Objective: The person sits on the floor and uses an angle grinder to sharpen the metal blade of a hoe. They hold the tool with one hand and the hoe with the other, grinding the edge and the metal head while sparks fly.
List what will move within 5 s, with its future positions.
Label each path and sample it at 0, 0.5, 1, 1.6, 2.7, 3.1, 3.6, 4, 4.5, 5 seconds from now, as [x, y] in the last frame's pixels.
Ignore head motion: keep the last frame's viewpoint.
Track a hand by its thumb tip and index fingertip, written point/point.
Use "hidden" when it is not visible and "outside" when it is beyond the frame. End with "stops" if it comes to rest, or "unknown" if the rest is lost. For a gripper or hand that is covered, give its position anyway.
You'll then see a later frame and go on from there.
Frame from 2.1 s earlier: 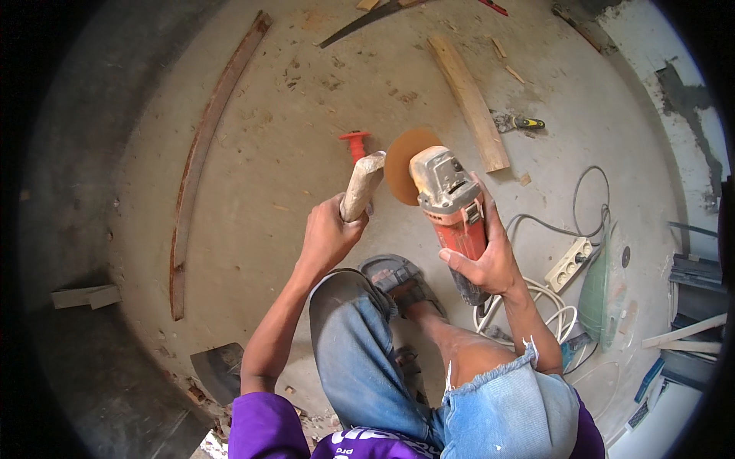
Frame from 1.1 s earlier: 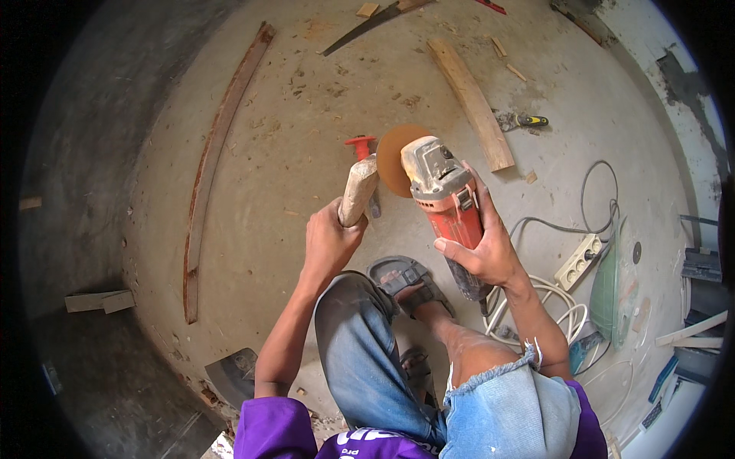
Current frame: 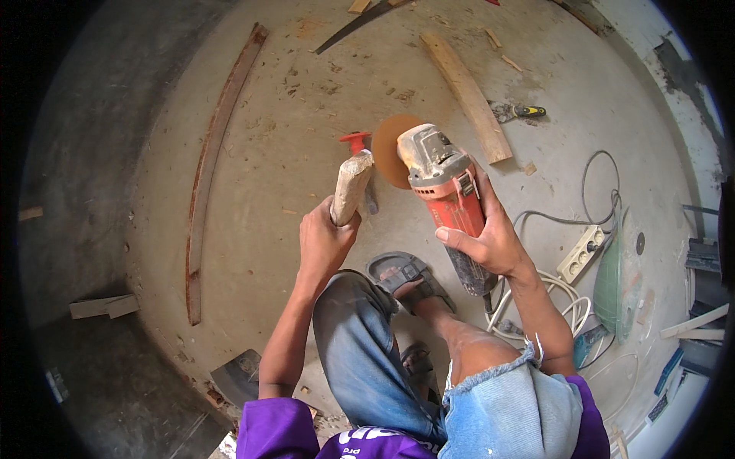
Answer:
left hand: [354, 208]/[343, 213] [354, 210]/[343, 211] [354, 208]/[342, 213] [358, 208]/[345, 217] [355, 211]/[341, 222] [354, 213]/[339, 224] [351, 222]/[339, 232] [342, 230]/[330, 237] [317, 226]/[306, 225] [277, 241]/[268, 242]
right hand: [442, 234]/[465, 152] [432, 232]/[451, 149] [433, 232]/[449, 148] [432, 240]/[458, 154] [427, 241]/[455, 157] [443, 232]/[472, 158] [452, 240]/[451, 166] [461, 241]/[447, 170] [458, 220]/[437, 167] [374, 246]/[377, 166]

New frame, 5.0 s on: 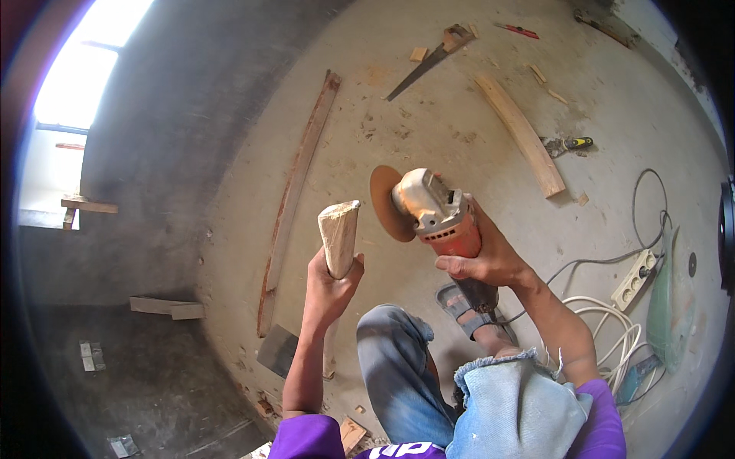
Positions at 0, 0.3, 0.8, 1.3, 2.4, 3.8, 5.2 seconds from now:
left hand: [359, 259]/[351, 260] [359, 263]/[351, 263] [354, 264]/[343, 266] [354, 254]/[348, 250] [355, 253]/[348, 243] [321, 273]/[309, 275] [319, 273]/[316, 266]
right hand: [440, 263]/[444, 199] [428, 263]/[435, 197] [417, 255]/[427, 195] [405, 254]/[417, 201] [408, 256]/[416, 204] [427, 262]/[440, 185] [368, 284]/[357, 209]

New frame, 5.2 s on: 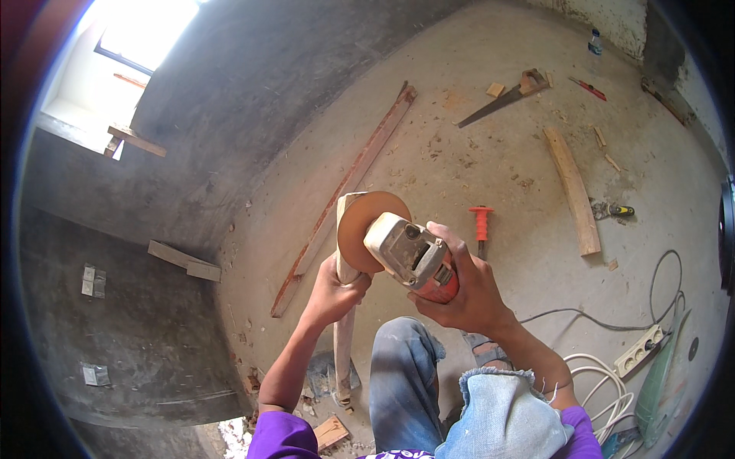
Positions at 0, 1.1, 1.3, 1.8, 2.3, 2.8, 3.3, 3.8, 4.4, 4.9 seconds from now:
left hand: [370, 273]/[368, 265] [378, 276]/[365, 276] [386, 278]/[375, 276] [395, 280]/[382, 278] [381, 289]/[368, 289] [326, 292]/[310, 293] [282, 326]/[280, 339] [273, 338]/[272, 356] [273, 331]/[271, 349] [270, 332]/[267, 350]
right hand: [420, 294]/[433, 225] [443, 261]/[467, 180] [458, 261]/[474, 182] [482, 265]/[488, 184] [457, 272]/[454, 209] [422, 270]/[419, 201] [337, 340]/[291, 244] [322, 338]/[280, 247] [323, 338]/[283, 249] [313, 325]/[273, 242]

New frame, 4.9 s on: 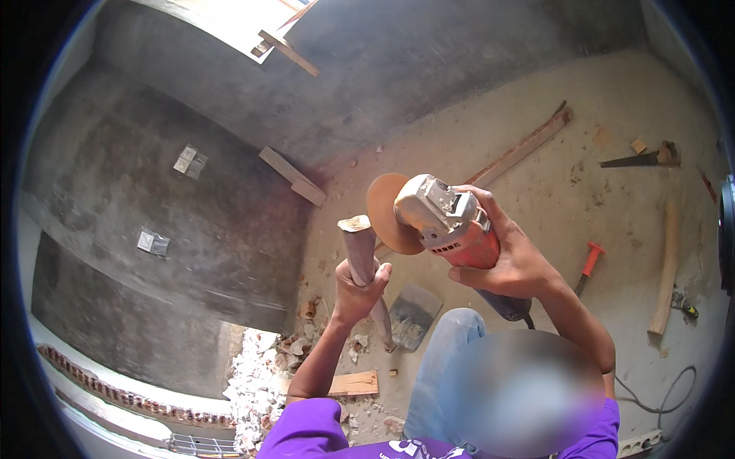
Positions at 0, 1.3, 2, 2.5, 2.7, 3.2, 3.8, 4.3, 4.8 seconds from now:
left hand: [387, 266]/[376, 280] [347, 253]/[346, 266] [382, 308]/[378, 313] [394, 292]/[397, 297] [426, 280]/[428, 284] [452, 284]/[460, 284] [487, 313]/[509, 316] [470, 350]/[468, 347] [474, 355]/[473, 351]
right hand: [460, 272]/[454, 187] [593, 210]/[611, 171] [631, 233]/[644, 208] [638, 268]/[650, 253] [632, 277]/[646, 263] [636, 283]/[650, 272] [634, 284]/[646, 272] [580, 308]/[597, 265] [538, 315]/[541, 273]

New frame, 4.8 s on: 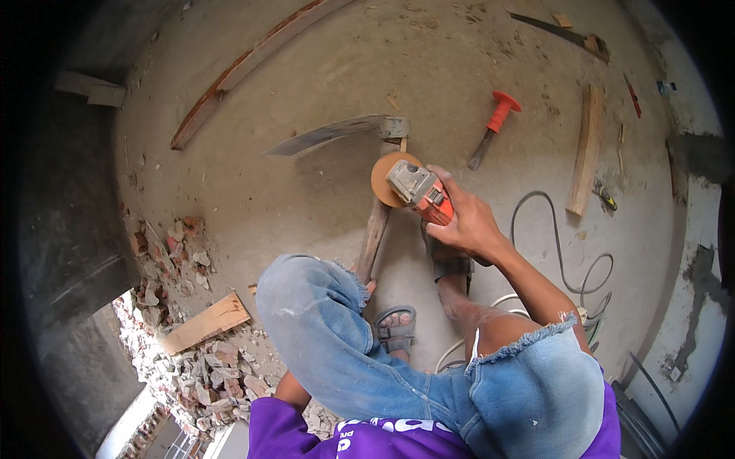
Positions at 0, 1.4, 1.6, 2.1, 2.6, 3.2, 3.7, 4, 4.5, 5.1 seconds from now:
left hand: [350, 274]/[345, 264] [354, 275]/[348, 267] [354, 275]/[348, 267] [355, 277]/[348, 269] [359, 277]/[351, 269] [379, 281]/[372, 274] [380, 274]/[373, 268] [382, 275]/[374, 269] [380, 281]/[372, 275] [367, 256]/[361, 251]
right hand: [435, 225]/[436, 167] [434, 218]/[436, 164] [435, 229]/[436, 172] [434, 227]/[438, 171] [442, 206]/[454, 164] [435, 168]/[433, 152] [431, 170]/[425, 159] [435, 175]/[428, 162] [437, 179]/[428, 167] [456, 177]/[476, 132]

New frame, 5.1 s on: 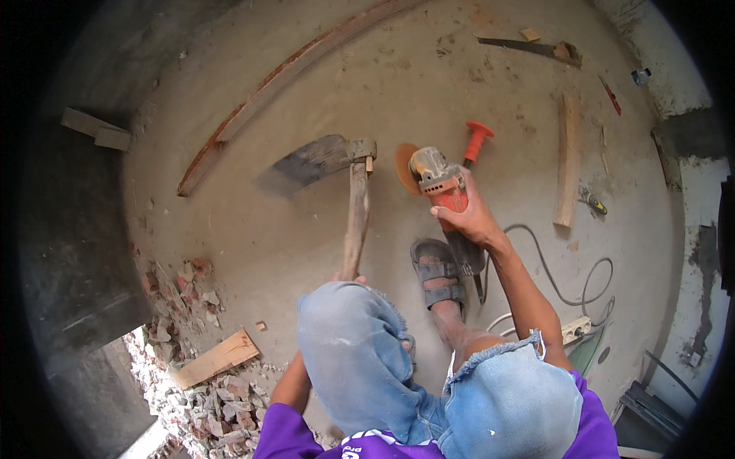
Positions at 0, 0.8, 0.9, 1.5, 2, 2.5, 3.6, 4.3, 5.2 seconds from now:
left hand: [360, 291]/[356, 286] [307, 281]/[307, 269] [308, 279]/[307, 268] [349, 250]/[340, 242] [348, 230]/[358, 236] [346, 230]/[358, 238] [340, 231]/[361, 243] [344, 231]/[364, 244] [336, 234]/[353, 252]
right hand: [435, 211]/[452, 165] [400, 195]/[412, 143] [403, 196]/[416, 146] [401, 200]/[397, 186] [394, 192]/[390, 182] [394, 206]/[393, 192] [399, 212]/[411, 171] [400, 208]/[413, 165] [405, 192]/[399, 142]

